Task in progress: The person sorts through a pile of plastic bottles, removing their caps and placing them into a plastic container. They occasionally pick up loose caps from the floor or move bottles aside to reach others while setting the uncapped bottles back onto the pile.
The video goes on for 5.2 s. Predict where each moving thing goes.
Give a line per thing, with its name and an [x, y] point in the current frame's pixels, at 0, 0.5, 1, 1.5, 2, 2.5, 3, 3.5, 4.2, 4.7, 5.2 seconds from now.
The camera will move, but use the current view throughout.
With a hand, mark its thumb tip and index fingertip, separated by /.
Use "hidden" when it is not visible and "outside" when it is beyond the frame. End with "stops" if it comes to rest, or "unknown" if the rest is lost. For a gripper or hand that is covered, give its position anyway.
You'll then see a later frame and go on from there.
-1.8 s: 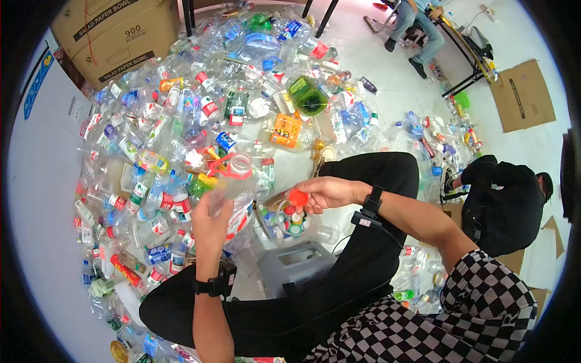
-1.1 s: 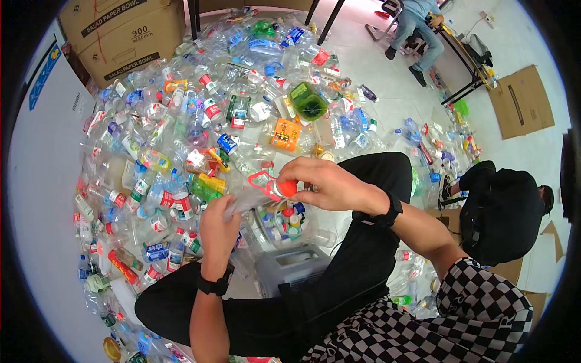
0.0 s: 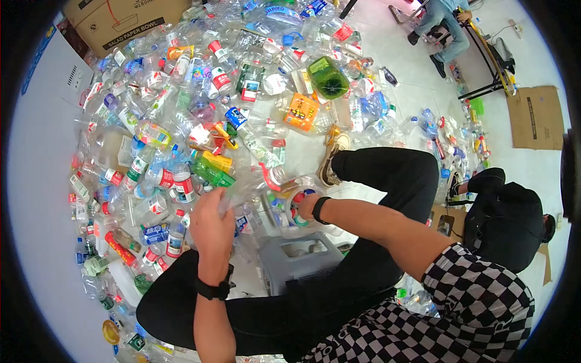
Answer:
large clear bottle with red carry handle: [239, 192] [236, 205] [240, 200] [242, 181] [243, 178] [249, 176] [250, 180] [253, 182] [253, 190] [224, 202] [183, 166]
wide red bottle cap: hidden hidden hidden hidden hidden [318, 174] [321, 193] [321, 191] [318, 201] [314, 223] [261, 173]
left hand: [226, 208]/[220, 190] [216, 198]/[210, 181] [219, 199]/[213, 181] [232, 199]/[226, 181] [242, 202]/[235, 183] [243, 205]/[239, 187] [241, 210]/[239, 191] [245, 209]/[243, 191] [248, 215]/[248, 200] [256, 215]/[258, 202] [189, 181]/[173, 151]
right hand: [304, 215]/[302, 214] [284, 220]/[285, 217] [295, 219]/[296, 216] [296, 225]/[293, 228] [300, 206]/[297, 206] [320, 186]/[310, 161] [320, 206]/[314, 181] [319, 205]/[325, 188] [317, 212]/[317, 195] [311, 209]/[307, 223] [313, 200]/[307, 215]

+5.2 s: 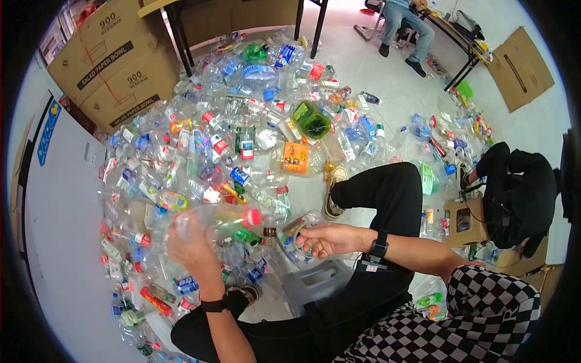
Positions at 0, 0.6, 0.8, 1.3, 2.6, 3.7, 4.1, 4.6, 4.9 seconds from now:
large clear bottle with red carry handle: [202, 223] [163, 218] stops
tall clear bottle with red and white picture label: [247, 143] [247, 143] [247, 143] [247, 143] [223, 216] [216, 226] [220, 226] [221, 231] [225, 231]
clear plastic jar of caps: [304, 240] [304, 240] [304, 240] [304, 240] [304, 240] [316, 243] [311, 243] [314, 245] [316, 250]
left hand: [204, 231]/[187, 211] [236, 246]/[223, 230] [246, 252]/[234, 236] [253, 254]/[244, 239] [227, 212]/[206, 210] [208, 219]/[195, 214] [214, 219]/[202, 215] [219, 221]/[206, 216] [219, 220]/[208, 216]
right hand: [302, 230]/[300, 244] [314, 197]/[311, 202] [310, 159]/[310, 164] [312, 161]/[318, 163] [251, 221]/[241, 218] [294, 234]/[297, 224] [301, 237]/[301, 232] [296, 238]/[296, 232] [297, 244]/[298, 240]

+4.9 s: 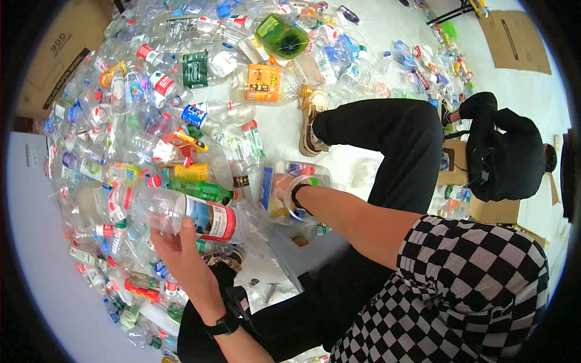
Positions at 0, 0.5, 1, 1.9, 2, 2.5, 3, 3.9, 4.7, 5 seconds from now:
tall clear bottle with red and white picture label: [191, 215] [198, 219] [194, 214] [211, 204] [211, 205] [209, 216] [207, 219] [209, 218] [220, 210] [212, 219]
left hand: [180, 220]/[162, 211] [188, 219]/[167, 209] [192, 216]/[169, 204] [223, 221]/[191, 206] [223, 223]/[190, 208] [212, 227]/[182, 212] [203, 221]/[175, 206] [203, 220]/[176, 205] [231, 236]/[195, 216] [220, 238]/[187, 222]
right hand: [275, 192]/[274, 186] [270, 190]/[271, 184] [277, 187]/[275, 179] [301, 202]/[300, 196] [300, 202]/[300, 195] [282, 200]/[281, 193] [287, 198]/[287, 193] [289, 197]/[288, 194] [297, 207]/[295, 203] [295, 216]/[288, 206]

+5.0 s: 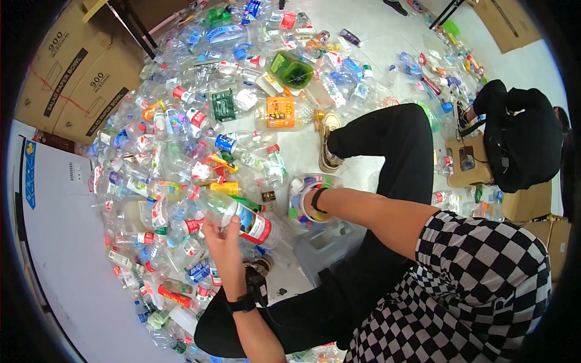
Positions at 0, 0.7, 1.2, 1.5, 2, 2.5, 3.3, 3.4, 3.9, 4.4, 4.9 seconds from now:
tall clear bottle with red and white picture label: [236, 218] [232, 207] [250, 213] [264, 218] [254, 227] [255, 229] [278, 237] [280, 239] [291, 243] [288, 242] [283, 238]
small red bottle cap: hidden hidden hidden [275, 165] [274, 191] [284, 195] [310, 202] [313, 205] [317, 219] [313, 211] [313, 205]
left hand: [235, 219]/[213, 210] [231, 209]/[209, 200] [260, 216]/[230, 194] [274, 227]/[246, 198] [267, 232]/[241, 206] [266, 234]/[246, 210] [285, 240]/[272, 214] [290, 244]/[278, 215] [301, 257]/[292, 216] [299, 255]/[288, 213] [294, 246]/[280, 215]
right hand: [312, 222]/[307, 215] [305, 218]/[306, 215] [314, 212]/[315, 208] [277, 171]/[270, 168] [280, 202]/[265, 184] [288, 206]/[276, 181] [314, 211]/[307, 194] [317, 215]/[308, 198] [327, 227]/[305, 220] [321, 223]/[304, 206] [319, 216]/[308, 201]

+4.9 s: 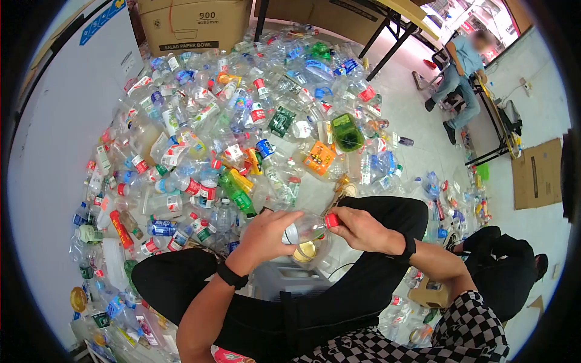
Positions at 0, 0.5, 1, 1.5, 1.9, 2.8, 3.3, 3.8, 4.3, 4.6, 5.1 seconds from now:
tall clear bottle with red and white picture label: [290, 233] [266, 220] [185, 150] hidden hidden hidden hidden hidden hidden hidden hidden
small red bottle cap: [331, 221] [317, 232] [227, 153] hidden hidden hidden hidden hidden hidden hidden hidden
clear bottle with blue label: [267, 151] [267, 151] [267, 151] [267, 151] [268, 148] [266, 177] [251, 187] [243, 181] [244, 181] [249, 179] [267, 185]
left hand: [292, 246]/[301, 214] [282, 228]/[297, 216] [218, 183]/[219, 156] [254, 223]/[254, 198] [252, 228]/[250, 205] [268, 179]/[247, 164] [255, 188]/[236, 177] [254, 191]/[235, 175] [255, 192]/[236, 175] [256, 188]/[237, 173] [275, 194]/[257, 176]
right hand: [331, 231]/[329, 216] [317, 224]/[315, 235] [306, 215]/[304, 225] [309, 179]/[311, 183] [271, 152]/[278, 149] [290, 207]/[277, 190] [308, 254]/[305, 251] [288, 257]/[288, 253] [292, 244]/[294, 239] [293, 252]/[297, 248] [305, 244]/[299, 240]

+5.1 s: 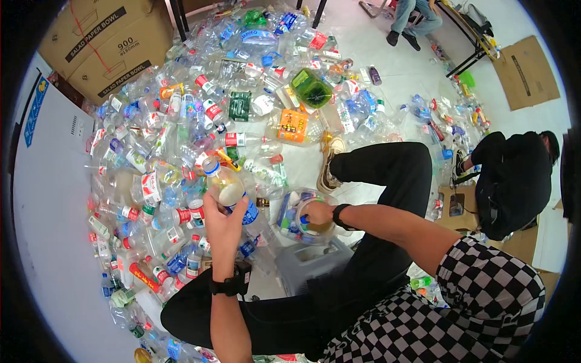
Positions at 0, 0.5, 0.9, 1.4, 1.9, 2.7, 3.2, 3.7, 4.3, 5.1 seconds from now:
clear bottle with blue label: [231, 193] [240, 201] [235, 204] [231, 199] [234, 200] [255, 207] [262, 217] [262, 218] [264, 219] [246, 210]
blue bottle cap: hidden hidden hidden hidden hidden [310, 196] [298, 189] [297, 193] [306, 195] [318, 211]
left hand: [244, 199]/[221, 186] [251, 206]/[230, 188] [245, 209]/[226, 192] [246, 209]/[223, 192] [248, 207]/[224, 191] [269, 218]/[244, 191] [270, 227]/[251, 195] [267, 229]/[254, 199] [269, 230]/[260, 199] [251, 225]/[239, 195]
right hand: [307, 222]/[300, 220] [310, 225]/[309, 223] [318, 230]/[318, 229] [293, 230]/[296, 229] [304, 231]/[299, 220] [317, 201]/[300, 197] [305, 206]/[288, 182] [296, 205]/[295, 179] [309, 204]/[306, 184] [319, 217]/[317, 207]

